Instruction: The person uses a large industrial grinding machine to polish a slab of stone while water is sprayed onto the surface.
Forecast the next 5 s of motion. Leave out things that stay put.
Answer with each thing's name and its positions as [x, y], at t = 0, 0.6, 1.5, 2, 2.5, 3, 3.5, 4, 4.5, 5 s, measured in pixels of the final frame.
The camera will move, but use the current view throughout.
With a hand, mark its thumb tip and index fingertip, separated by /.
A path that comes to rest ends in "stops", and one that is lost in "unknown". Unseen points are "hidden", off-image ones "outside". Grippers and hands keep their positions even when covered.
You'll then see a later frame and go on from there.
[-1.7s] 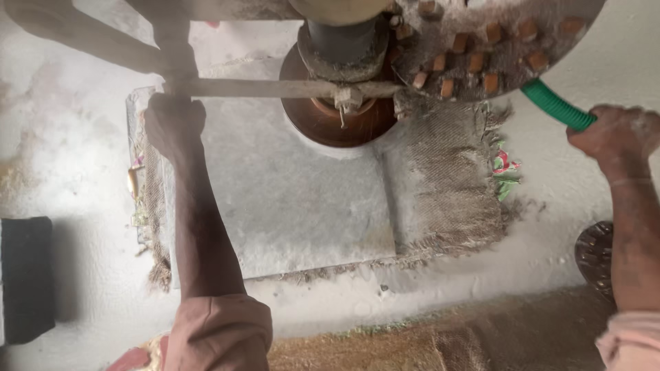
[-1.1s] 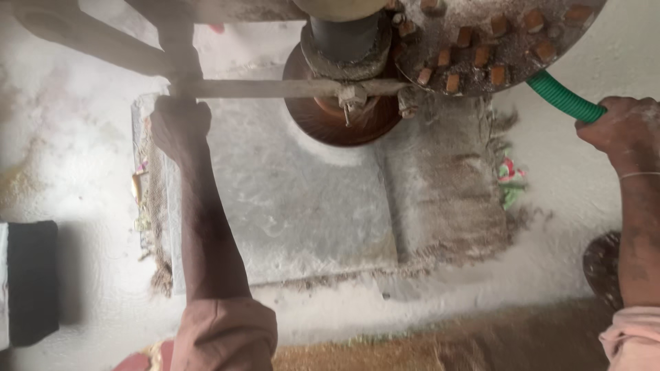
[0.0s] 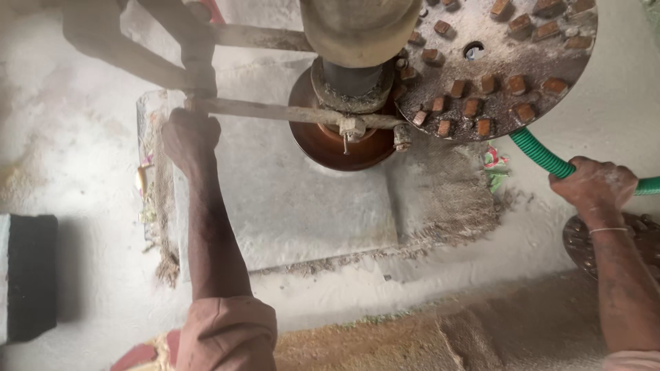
stone grinding machine: [353, 85] [351, 67] [352, 78] [355, 92] [359, 97] [364, 103] [362, 94] [358, 79] [350, 71] [343, 71]
green ribbed hose: [554, 165] [557, 114] [559, 135] [557, 162] [560, 181] [565, 187] [567, 175] [561, 130] [552, 105] [539, 135]
left hand: [206, 119]/[198, 125] [206, 105]/[197, 109] [209, 117]/[200, 121] [216, 125]/[207, 132] [218, 130]/[212, 134] [223, 129]/[216, 135] [224, 130]/[220, 135] [222, 120]/[215, 123] [211, 115]/[201, 115] [201, 107]/[184, 111]
right hand: [558, 175]/[576, 182] [570, 127]/[587, 131] [573, 149]/[591, 153] [566, 175]/[585, 183] [560, 194]/[581, 197] [569, 202]/[586, 206] [571, 194]/[589, 194] [575, 152]/[591, 154] [563, 125]/[578, 131] [546, 141]/[557, 142]

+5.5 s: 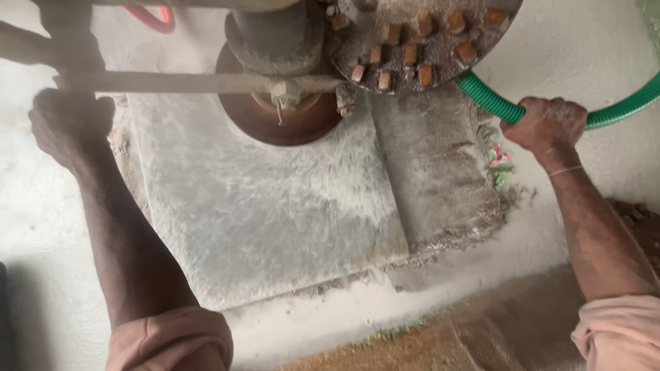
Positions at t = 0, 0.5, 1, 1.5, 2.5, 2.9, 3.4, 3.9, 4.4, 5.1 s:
stone grinding machine: [278, 52] [279, 57] [282, 60] [289, 58] [288, 58] [289, 54] [288, 54] [289, 60] [288, 59] [288, 66]
green ribbed hose: [511, 113] [510, 112] [516, 112] [523, 95] [530, 69] [528, 67] [531, 59] [528, 67] [529, 59] [523, 77]
left hand: [103, 105]/[81, 111] [117, 103]/[61, 99] [108, 97]/[85, 112] [112, 101]/[97, 118] [118, 114]/[102, 127] [122, 112]/[100, 125] [125, 113]/[106, 118] [115, 109]/[105, 122] [122, 109]/[108, 125] [125, 115]/[108, 129]
right hand: [505, 117]/[526, 124] [497, 125]/[522, 123] [502, 129]/[533, 129] [532, 107]/[558, 114] [545, 87]/[566, 85] [546, 84]/[566, 89] [545, 83]/[565, 83] [544, 84]/[565, 87] [546, 84]/[566, 85] [545, 94]/[568, 95]

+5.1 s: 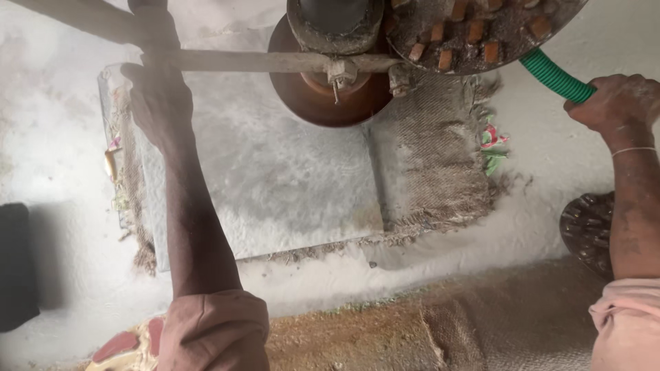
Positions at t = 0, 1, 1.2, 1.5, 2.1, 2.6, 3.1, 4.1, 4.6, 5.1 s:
stone grinding machine: [336, 34] [347, 37] [342, 36] [342, 39] [347, 37] [345, 48] [347, 44] [350, 45] [355, 53] [356, 45]
green ribbed hose: [560, 81] [573, 82] [566, 87] [560, 92] [569, 87] [566, 110] [564, 98] [561, 107] [568, 130] [565, 101]
left hand: [168, 59]/[148, 72] [174, 63]/[153, 74] [175, 66]/[154, 77] [174, 65]/[155, 76] [179, 61]/[156, 73] [184, 75]/[159, 85] [183, 71]/[161, 81] [191, 74]/[171, 86] [201, 78]/[177, 90] [200, 68]/[179, 77]
right hand: [578, 102]/[601, 106] [585, 98]/[603, 103] [582, 106]/[602, 114] [581, 116]/[602, 118] [582, 101]/[601, 108] [582, 129]/[605, 131] [582, 122]/[604, 127] [583, 125]/[603, 126] [575, 148]/[595, 151] [582, 118]/[603, 124]

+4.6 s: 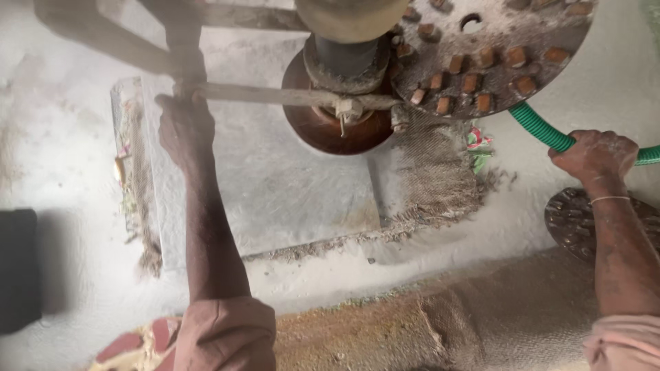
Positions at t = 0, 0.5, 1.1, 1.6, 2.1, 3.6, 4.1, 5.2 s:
stone grinding machine: [348, 68] [348, 61] [343, 48] [348, 63] [355, 78] [361, 80] [353, 67] [338, 62]
green ribbed hose: [551, 136] [548, 108] [552, 74] [554, 118] [561, 155] [564, 162] [552, 111] [537, 116]
left hand: [198, 95]/[175, 107] [197, 86]/[177, 95] [192, 78]/[170, 89] [199, 96]/[180, 108] [206, 103]/[186, 116] [212, 104]/[192, 113] [204, 98]/[184, 106] [176, 88]/[155, 99]
right hand: [558, 153]/[577, 156] [564, 124]/[584, 130] [560, 98]/[578, 103] [565, 133]/[587, 133] [561, 171]/[582, 177] [569, 178]/[592, 183] [562, 127]/[580, 130] [537, 128]/[557, 127]

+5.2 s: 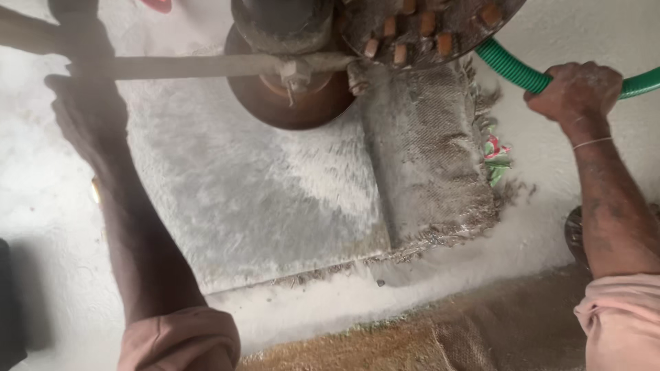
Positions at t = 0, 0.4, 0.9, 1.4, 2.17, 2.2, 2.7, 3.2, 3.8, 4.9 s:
stone grinding machine: [286, 35] [285, 44] [289, 49] [290, 51] [293, 46] [293, 47] [297, 56] [303, 77] [311, 112] [306, 107]
green ribbed hose: [530, 79] [529, 106] [527, 111] [529, 93] [537, 82] [536, 86] [549, 118] [555, 166] [556, 216] [542, 237]
left hand: [85, 75]/[64, 91] [82, 75]/[67, 94] [83, 72]/[74, 96] [98, 78]/[92, 95] [104, 81]/[110, 108] [103, 81]/[111, 109] [109, 83]/[112, 111] [112, 90]/[117, 122] [117, 97]/[111, 110] [115, 87]/[114, 115]
right hand: [531, 94]/[555, 90] [527, 117]/[553, 123] [519, 125]/[544, 123] [541, 111]/[561, 113] [556, 104]/[575, 108] [558, 106]/[577, 110] [559, 134]/[583, 140] [554, 177]/[573, 179] [549, 228]/[579, 229] [531, 251]/[564, 258]

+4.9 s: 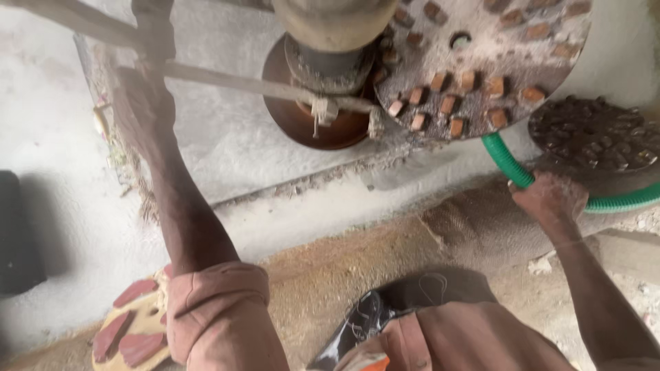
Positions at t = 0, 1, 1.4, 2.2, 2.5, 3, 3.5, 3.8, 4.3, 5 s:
stone grinding machine: [329, 69] [324, 36] outside outside [297, 10] [300, 18] outside outside outside [264, 22]
green ribbed hose: [521, 177] [517, 124] [514, 51] [495, 91] [481, 119] [475, 130] [478, 109] [470, 101] [448, 110] [448, 174]
left hand: [149, 59]/[146, 85] [145, 45]/[145, 69] [125, 7]/[127, 33] outside/[73, 16] outside/[80, 20] outside/[82, 16] outside outside outside outside
right hand: [511, 189]/[534, 193] [513, 138]/[542, 142] [521, 70]/[541, 74] [493, 103]/[511, 108] [473, 128]/[489, 128] [467, 133]/[484, 147] [473, 123]/[490, 130] [467, 112]/[482, 114] [441, 113]/[457, 119] [437, 173]/[452, 180]

